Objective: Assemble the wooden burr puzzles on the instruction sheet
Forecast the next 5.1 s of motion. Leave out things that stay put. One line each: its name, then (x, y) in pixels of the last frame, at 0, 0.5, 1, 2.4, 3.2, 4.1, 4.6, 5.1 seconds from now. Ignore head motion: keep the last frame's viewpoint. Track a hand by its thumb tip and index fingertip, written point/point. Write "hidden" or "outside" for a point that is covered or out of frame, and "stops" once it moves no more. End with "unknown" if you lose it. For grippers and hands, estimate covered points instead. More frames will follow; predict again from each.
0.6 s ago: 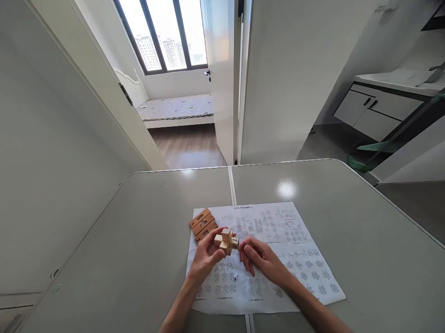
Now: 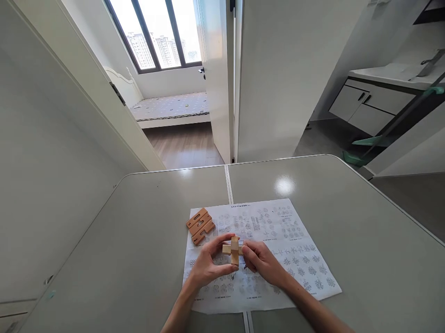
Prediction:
light wooden notched puzzle bar: (234, 252) (233, 251) (233, 253) (235, 254) (236, 258) (241, 311) (246, 319) (234, 326)
light wooden notched puzzle bar: (234, 247) (233, 247) (233, 250) (235, 251) (236, 253) (241, 302) (244, 315) (228, 326)
light wooden notched puzzle bar: (232, 250) (231, 250) (233, 252) (236, 252) (237, 255) (246, 309) (247, 315) (242, 330)
left hand: (237, 269)/(234, 236) (238, 268)/(232, 239) (239, 275)/(237, 240) (242, 273)/(238, 240) (244, 280)/(239, 241) outside/(255, 288) outside/(256, 289) outside/(240, 276)
right hand: (241, 246)/(250, 263) (240, 248)/(249, 263) (233, 263)/(239, 269) unknown

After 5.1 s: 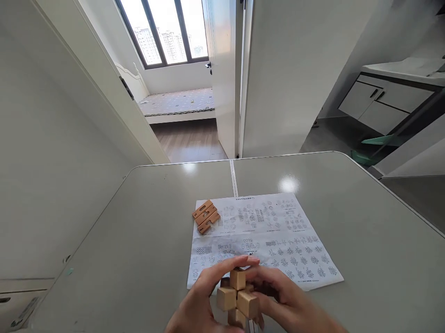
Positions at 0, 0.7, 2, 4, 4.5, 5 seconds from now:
light wooden notched puzzle bar: (237, 298) (232, 276) (233, 282) (232, 318) (248, 302) (260, 307)
light wooden notched puzzle bar: (232, 298) (234, 267) (233, 272) hidden (231, 302) (246, 303)
light wooden notched puzzle bar: (244, 302) (236, 273) (238, 279) (251, 313) (258, 296) (269, 296)
left hand: outside/(244, 257) (227, 290)/(239, 255) (232, 303)/(236, 261) (238, 328)/(228, 304) outside/(232, 263) outside/(261, 258)
right hand: (247, 295)/(237, 292) (243, 284)/(245, 295) (245, 289)/(250, 296) (251, 326)/outside (265, 312)/(250, 324) (258, 305)/(261, 316)

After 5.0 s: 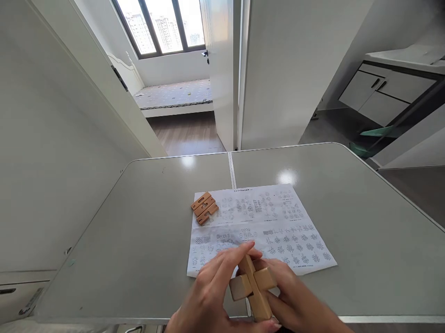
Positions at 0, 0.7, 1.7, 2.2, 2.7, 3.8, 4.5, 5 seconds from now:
light wooden notched puzzle bar: (254, 290) (253, 305) (252, 298) (246, 304) (254, 303) (265, 304) (261, 298) (266, 298)
light wooden notched puzzle bar: (241, 287) (240, 303) (240, 296) (238, 302) (242, 303) (252, 305) (249, 301) (254, 299)
light wooden notched puzzle bar: (264, 279) (265, 297) (264, 291) (258, 301) (268, 300) (279, 304) (275, 295) (281, 296)
left hand: (274, 322)/(255, 244) outside/(263, 269) outside/(264, 264) (231, 281)/(249, 279) outside/(247, 261) (232, 292)/(253, 289) (229, 289)/(247, 287) (234, 288)/(251, 285)
right hand: (253, 288)/(256, 298) (255, 296)/(253, 308) (254, 291)/(250, 296) (249, 296)/(243, 301) (256, 297)/(246, 295) (267, 296)/(254, 299) (262, 289)/(249, 289) (264, 289)/(257, 295)

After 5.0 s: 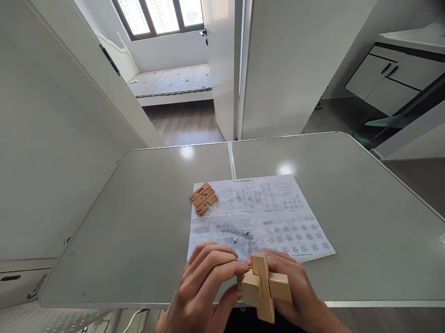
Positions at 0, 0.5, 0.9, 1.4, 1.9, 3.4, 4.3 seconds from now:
light wooden notched puzzle bar: (263, 288) (256, 294) (244, 297) (205, 221) (197, 221) stops
light wooden notched puzzle bar: (250, 289) (242, 295) (242, 266) (242, 245) (236, 243) (232, 242) (224, 263)
light wooden notched puzzle bar: (278, 286) (270, 287) (264, 275) (256, 249) (247, 245) (235, 246) (227, 266)
left hand: (231, 278)/(248, 275) (269, 324)/(260, 257) outside/(246, 258) (212, 225)/(202, 212) (208, 224)/(193, 208) (232, 250)/(231, 270) (226, 269)/(227, 293)
right hand: (261, 278)/(254, 284) (258, 284)/(241, 283) (254, 279)/(242, 271) (249, 257)/(248, 264) (243, 258)/(245, 272) (238, 256)/(237, 252) (232, 268)/(225, 280)

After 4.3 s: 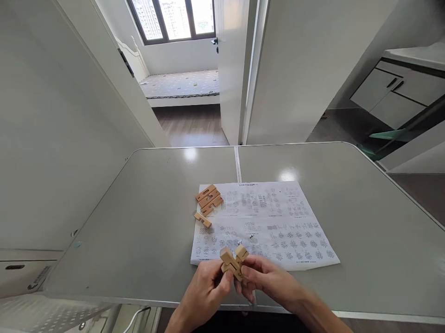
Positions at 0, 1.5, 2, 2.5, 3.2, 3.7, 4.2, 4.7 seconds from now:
light wooden notched puzzle bar: (203, 220) (203, 220) (203, 220) (203, 220) (206, 224) (202, 224) (198, 226) (197, 227)
light wooden notched puzzle bar: (232, 262) (199, 234) (194, 230) (195, 227) (203, 231) (199, 228) (194, 230) (193, 231)
light wooden notched puzzle bar: (234, 265) (226, 239) (211, 219) (207, 219) (210, 222) (205, 219) (202, 222) (202, 222)
left hand: (233, 268)/(233, 293) (201, 244)/(201, 261) (200, 237)/(198, 249) (203, 243)/(196, 254) (212, 224)/(209, 215) (208, 225)/(199, 212) (199, 232)/(186, 220) (189, 231)/(183, 225)
right hand: (240, 267)/(231, 279) (229, 245)/(234, 246) (217, 224)/(219, 224) (226, 234)/(222, 230) (271, 249)/(267, 249) stops

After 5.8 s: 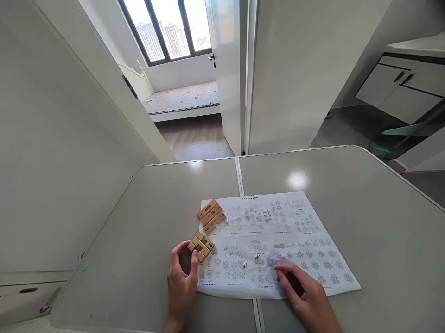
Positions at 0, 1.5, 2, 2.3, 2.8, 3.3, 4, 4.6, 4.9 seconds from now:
brown slotted wooden slat: (207, 208) (208, 208) (223, 211) (247, 228) (248, 232) (230, 237) (228, 235) (228, 233) (232, 233)
brown slotted wooden slat: (211, 216) (212, 214) (227, 219) (252, 241) (259, 248) stops
brown C-notched wooden slat: (215, 223) (215, 221) (229, 227) (253, 250) (257, 258) (259, 264) (238, 243) (239, 240) (241, 240)
left hand: (195, 251)/(189, 245) (210, 226)/(204, 212) (228, 230)/(225, 211) (254, 254)/(251, 228) (246, 239)/(246, 239) (230, 241)/(234, 242) (226, 244)/(227, 234) (228, 246)/(227, 230) (232, 248)/(232, 229)
right hand: (278, 275)/(274, 273) (278, 273)/(274, 271) (277, 273)/(273, 271) (277, 272)/(273, 271) (264, 263)/(259, 243) (265, 270)/(266, 268) (241, 244)/(235, 245) (242, 241)/(235, 241) (243, 240)/(236, 240)

